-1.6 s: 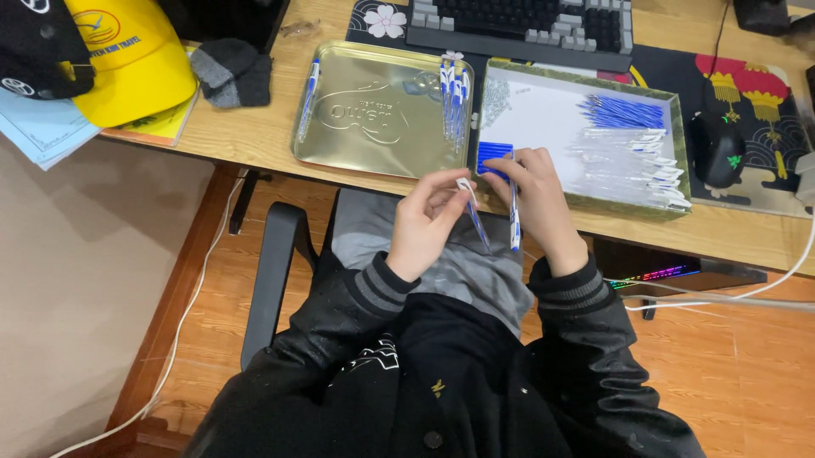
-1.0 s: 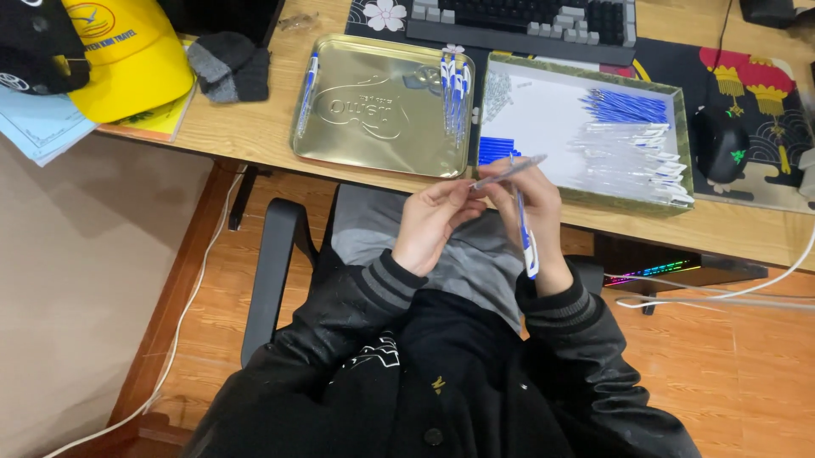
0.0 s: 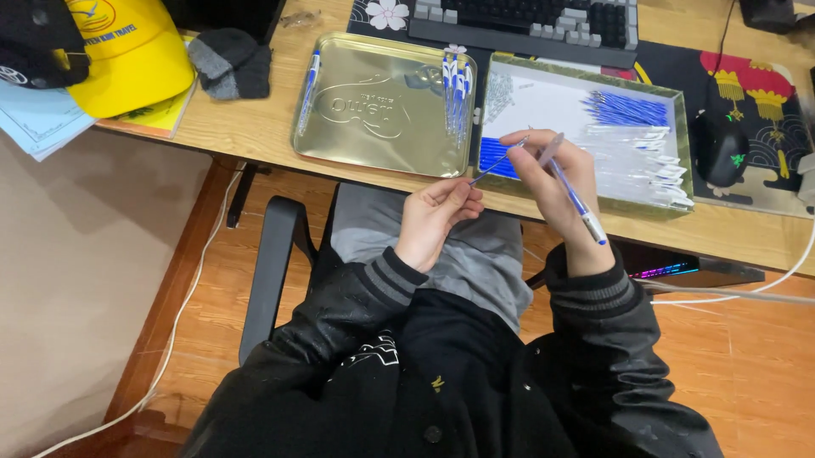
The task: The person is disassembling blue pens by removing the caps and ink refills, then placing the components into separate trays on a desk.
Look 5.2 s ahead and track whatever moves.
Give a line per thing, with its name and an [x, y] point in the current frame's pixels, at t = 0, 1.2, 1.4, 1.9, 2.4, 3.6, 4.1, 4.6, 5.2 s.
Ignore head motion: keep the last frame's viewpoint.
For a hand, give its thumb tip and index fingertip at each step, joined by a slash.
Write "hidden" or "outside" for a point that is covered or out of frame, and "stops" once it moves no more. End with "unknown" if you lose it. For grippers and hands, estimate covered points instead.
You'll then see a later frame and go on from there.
clear pen barrel with white clip: [551, 149] [492, 159] [541, 123] hidden hidden hidden hidden hidden hidden
blue and white pen: [573, 198] [522, 201] [559, 179] [664, 135] [670, 146] [539, 225] [540, 258] [531, 256] [527, 254]
blue and white pen: [308, 92] [308, 92] [308, 92] [308, 92] [308, 92] [470, 169] [496, 213] [459, 186] [459, 189]
thin blue ink refill: [497, 162] [472, 153] hidden hidden hidden hidden hidden hidden hidden
left hand: [465, 187]/[474, 182] [456, 182]/[468, 179] [471, 189]/[484, 178] [477, 198]/[490, 197] [419, 149]/[430, 146] [438, 178]/[469, 157] [496, 221]/[507, 201] [471, 194]/[470, 173] [470, 195]/[470, 178]
right hand: [517, 147]/[506, 141] [462, 164]/[455, 157] [511, 135]/[511, 138] [651, 119]/[646, 109] [650, 127]/[647, 120] [512, 186]/[516, 152] [518, 210]/[509, 193] [487, 209]/[490, 197] [484, 205]/[481, 195]

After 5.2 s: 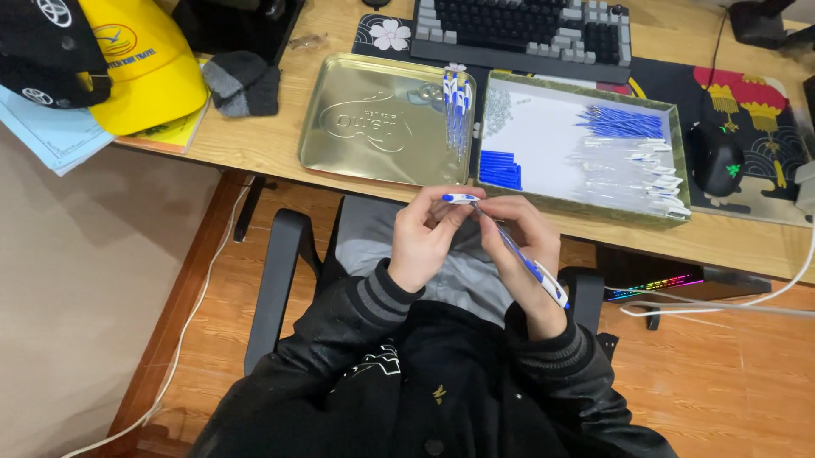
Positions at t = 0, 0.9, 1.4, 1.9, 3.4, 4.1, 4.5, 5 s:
blue and white pen: [526, 261] [604, 259] [527, 211] [523, 243] [534, 94] [619, 133] [632, 151] [660, 155]
blue and white pen: [460, 200] [496, 222] [445, 195] [490, 195] [507, 80] [587, 91] hidden hidden
blue pen cap: hidden [568, 209] [498, 178] hidden hidden hidden hidden hidden
left hand: [470, 205]/[470, 188] [492, 228]/[498, 214] [446, 186]/[442, 155] [444, 183]/[450, 184] [456, 193]/[466, 196] [455, 189]/[481, 192] [460, 191]/[480, 202] [478, 205]/[493, 219]
right hand: [484, 215]/[481, 205] [581, 205]/[565, 197] [487, 179]/[491, 173] [480, 197]/[482, 174] [499, 91]/[510, 104] [587, 107]/[595, 100] [627, 132]/[625, 130] [644, 151]/[633, 141]

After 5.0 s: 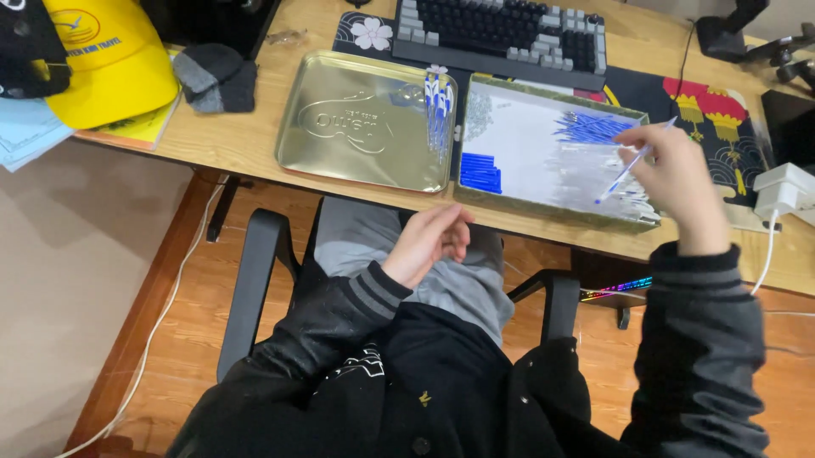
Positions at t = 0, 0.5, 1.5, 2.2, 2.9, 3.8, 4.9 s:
blue and white pen: [633, 163] [481, 214] [373, 150] [398, 156] [411, 158] [436, 236] [426, 206]
blue and white pen: hidden hidden [413, 102] [402, 267] [491, 265] [521, 281] [519, 280]
left hand: [459, 209]/[473, 223] [480, 239]/[483, 223] [387, 162]/[390, 164] [407, 178]/[404, 172] [412, 191]/[424, 174] [465, 239]/[459, 226] [457, 222]/[454, 203]
right hand: [618, 158]/[608, 149] [481, 204]/[460, 182] [421, 131]/[426, 112] [411, 273]/[393, 266] [465, 249]/[481, 251] [467, 241]/[468, 234] [473, 236]/[481, 228]

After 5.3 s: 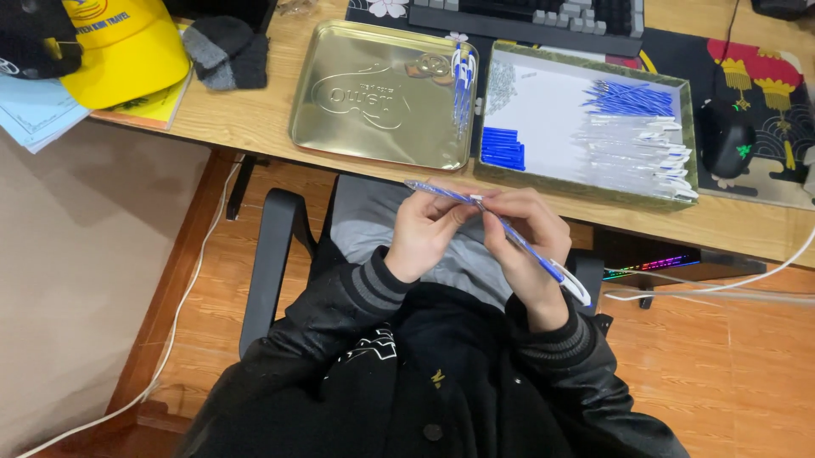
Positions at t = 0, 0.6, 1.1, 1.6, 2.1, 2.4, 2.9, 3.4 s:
blue and white pen: [446, 193] [440, 176] [413, 146] [364, 126] [378, 125] [440, 107] [394, 78] [491, 44]
blue and white pen: [537, 256] [537, 256] [519, 242] [549, 199] [551, 198] [539, 212] [641, 128] [583, 127]
thin blue ink refill: hidden hidden hidden [425, 152] [437, 160] [485, 145] [602, 86] hidden
blue pen cap: hidden [489, 205] [475, 185] [516, 164] [504, 161] hidden hidden hidden
left hand: [477, 203]/[478, 186] [474, 192]/[472, 179] [436, 163]/[433, 148] [385, 135]/[383, 123] [405, 143]/[402, 125] [464, 128]/[459, 107] [418, 89]/[417, 88] [511, 76]/[507, 68]
right hand: [484, 211]/[488, 204] [515, 192]/[500, 188] [484, 190]/[481, 194] [523, 163]/[523, 159] [513, 161]/[512, 153] [496, 161]/[499, 160] [633, 104]/[627, 102] [559, 93]/[550, 96]

